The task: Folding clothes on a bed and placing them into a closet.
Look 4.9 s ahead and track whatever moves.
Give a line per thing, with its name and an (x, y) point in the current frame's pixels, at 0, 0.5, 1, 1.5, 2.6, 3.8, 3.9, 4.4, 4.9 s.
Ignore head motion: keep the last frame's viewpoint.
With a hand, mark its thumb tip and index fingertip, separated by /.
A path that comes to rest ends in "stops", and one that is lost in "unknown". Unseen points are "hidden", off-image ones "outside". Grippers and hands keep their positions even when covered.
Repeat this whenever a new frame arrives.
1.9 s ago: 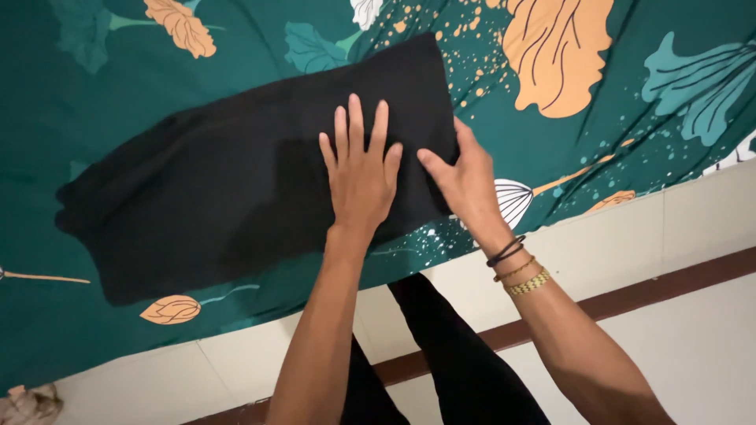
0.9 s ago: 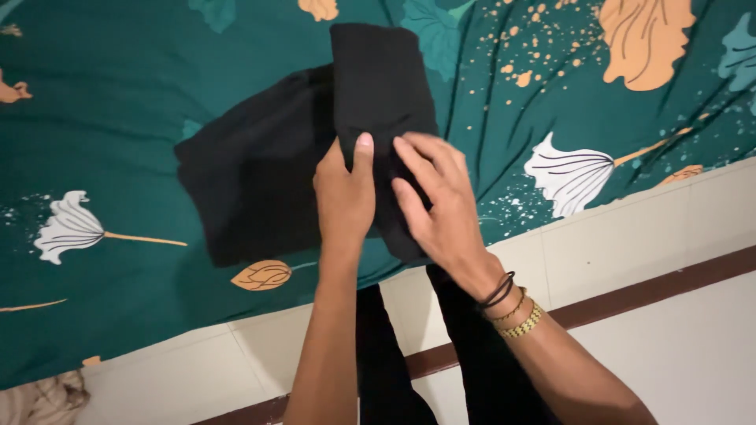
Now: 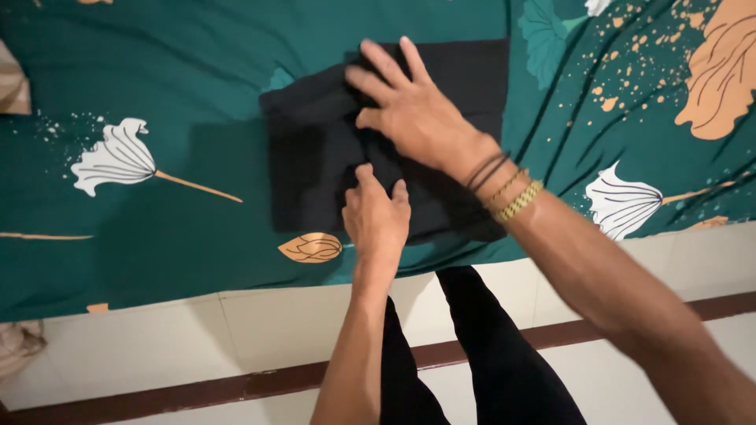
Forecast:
black pants: (396, 144) (384, 163) (362, 163) (353, 159) (359, 140) (394, 145) (382, 146) (366, 158) (443, 169)
left hand: (400, 184)/(367, 167) (374, 203)/(352, 191) (314, 207)/(293, 197) (279, 204)/(259, 192) (458, 74)/(449, 44) (461, 34)/(488, 13) (461, 102)/(484, 96) (421, 127)/(423, 120) (464, 65)/(485, 63)
right hand: (381, 128)/(367, 124) (363, 104)/(328, 94) (291, 99)/(285, 88) (276, 106)/(249, 81) (436, 232)/(440, 222) (471, 236)/(472, 221) (462, 220)/(473, 201) (415, 219)/(428, 204) (498, 226)/(517, 214)

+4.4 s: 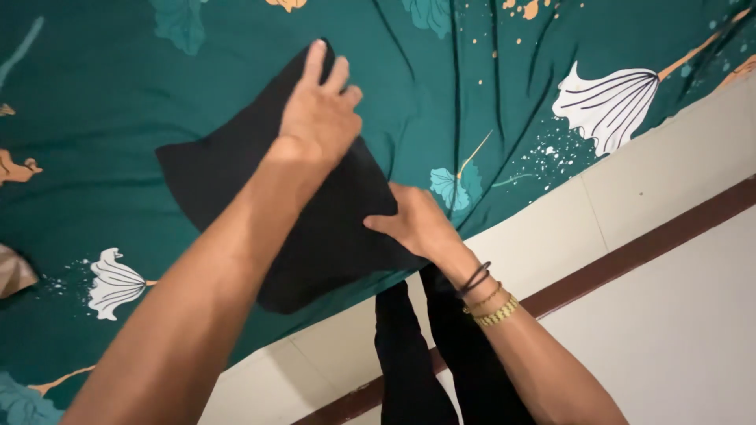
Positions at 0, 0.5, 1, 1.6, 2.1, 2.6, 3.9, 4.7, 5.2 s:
black pants: (295, 189) (336, 183) (416, 151) (442, 57) (404, 120) (405, 118) (390, 121) (388, 115) (393, 114)
left hand: (334, 133)/(336, 123) (297, 73)/(319, 58) (310, 122)/(342, 68) (307, 147)/(370, 77) (375, 209)/(371, 160) (362, 76)/(318, 56) (441, 169)/(463, 143) (474, 170)/(487, 152) (466, 114)/(472, 110)
right hand: (369, 224)/(381, 201) (424, 210)/(443, 187) (499, 182)/(504, 161) (554, 179)/(553, 147) (454, 217)/(456, 190) (458, 103)/(483, 88) (458, 202)/(477, 195) (494, 207)/(495, 206) (494, 212)/(498, 210)

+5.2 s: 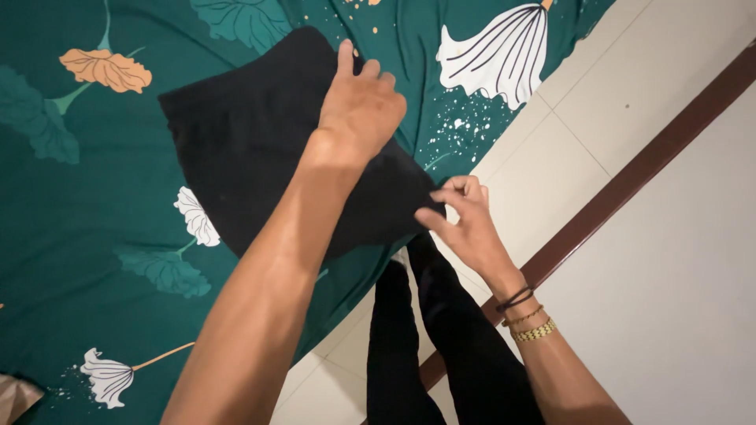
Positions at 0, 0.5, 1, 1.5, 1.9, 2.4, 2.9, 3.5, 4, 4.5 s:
black pants: (295, 148) (300, 147) (299, 149) (296, 150) (299, 152) (307, 157) (297, 161) (309, 154) (303, 154) (325, 203)
left hand: (372, 119)/(379, 112) (364, 104)/(383, 86) (379, 154)/(389, 152) (404, 160)/(416, 134) (393, 210)/(420, 175) (390, 238)/(402, 202) (301, 195)/(271, 150) (225, 111)/(181, 46) (209, 148)/(195, 80) (235, 205)/(233, 166)
right hand: (428, 209)/(434, 205) (442, 200)/(453, 214) (444, 214)/(463, 209) (441, 197)/(441, 183) (436, 197)/(448, 196) (435, 178)/(441, 176) (323, 177)/(301, 136) (309, 79)/(290, 4) (322, 80)/outside (385, 152)/(368, 92)

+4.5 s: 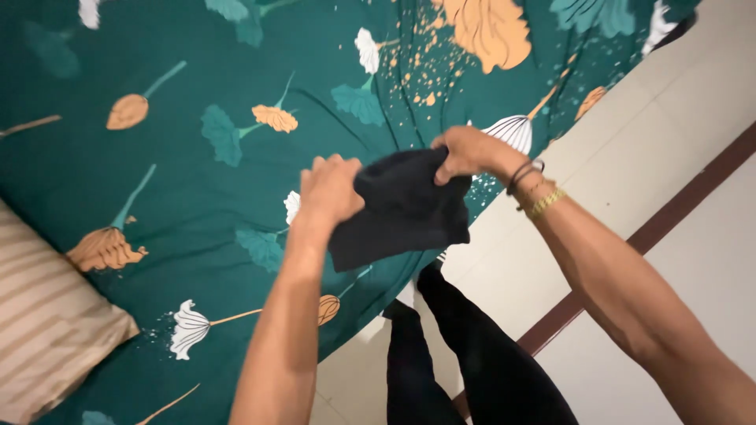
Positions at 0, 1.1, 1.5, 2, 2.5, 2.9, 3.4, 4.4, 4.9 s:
black pants: (402, 207) outside outside outside outside outside outside outside outside
left hand: (354, 196)/(356, 175) outside outside outside outside outside outside outside outside
right hand: (443, 181)/(435, 150) outside outside outside outside outside outside outside outside

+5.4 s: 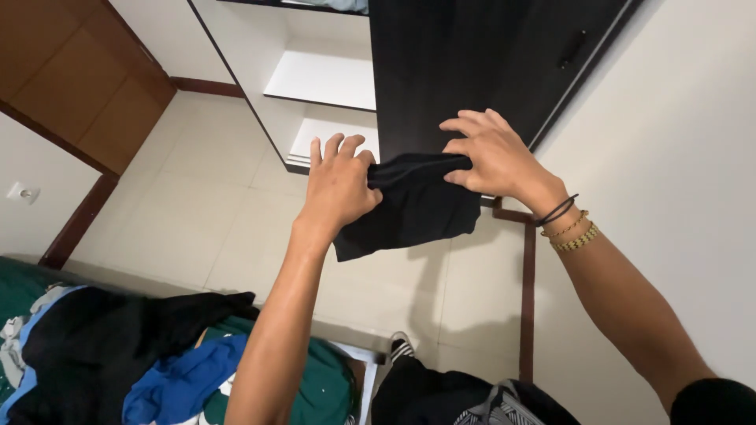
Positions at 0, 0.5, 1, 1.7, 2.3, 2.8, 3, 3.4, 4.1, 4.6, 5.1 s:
black pants: (413, 203) (384, 143) (370, 90) (303, 46) (275, 13) outside outside outside outside outside outside
left hand: (367, 192)/(366, 169) (345, 133)/(339, 108) (332, 83)/(327, 61) (269, 34)/(264, 14) (240, 1)/outside outside outside outside outside outside outside
right hand: (450, 180)/(450, 163) (417, 117)/(416, 102) (397, 63)/(395, 50) (326, 16)/outside outside outside outside outside outside outside outside

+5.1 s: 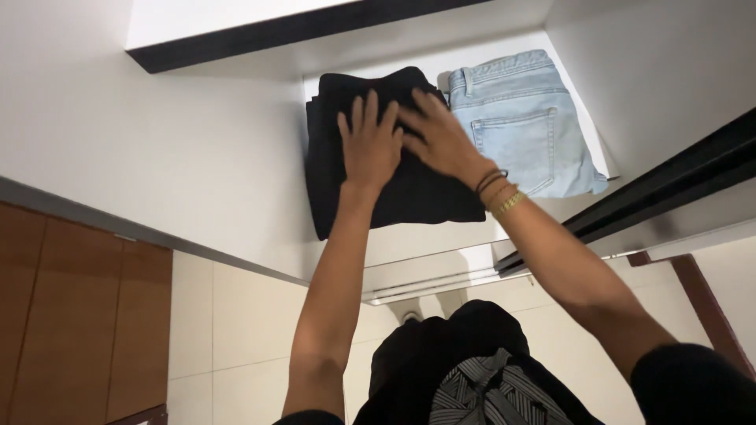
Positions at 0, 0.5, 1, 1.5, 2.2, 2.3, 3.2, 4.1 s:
black pants: (390, 151) (385, 151) (389, 154) (374, 155) (374, 155) (374, 155) (366, 159) (356, 162)
left hand: (396, 132)/(388, 102) (411, 144)/(402, 120) (480, 173)/(476, 149) (496, 203)/(487, 148) (491, 199)/(482, 151) (480, 195)/(486, 150) (414, 196)/(417, 164) (438, 193)/(451, 183)
right hand: (407, 140)/(401, 106) (426, 153)/(429, 117) (482, 196)/(476, 165) (511, 191)/(492, 163) (494, 199)/(490, 159) (484, 196)/(480, 162) (437, 194)/(448, 177) (441, 207)/(447, 196)

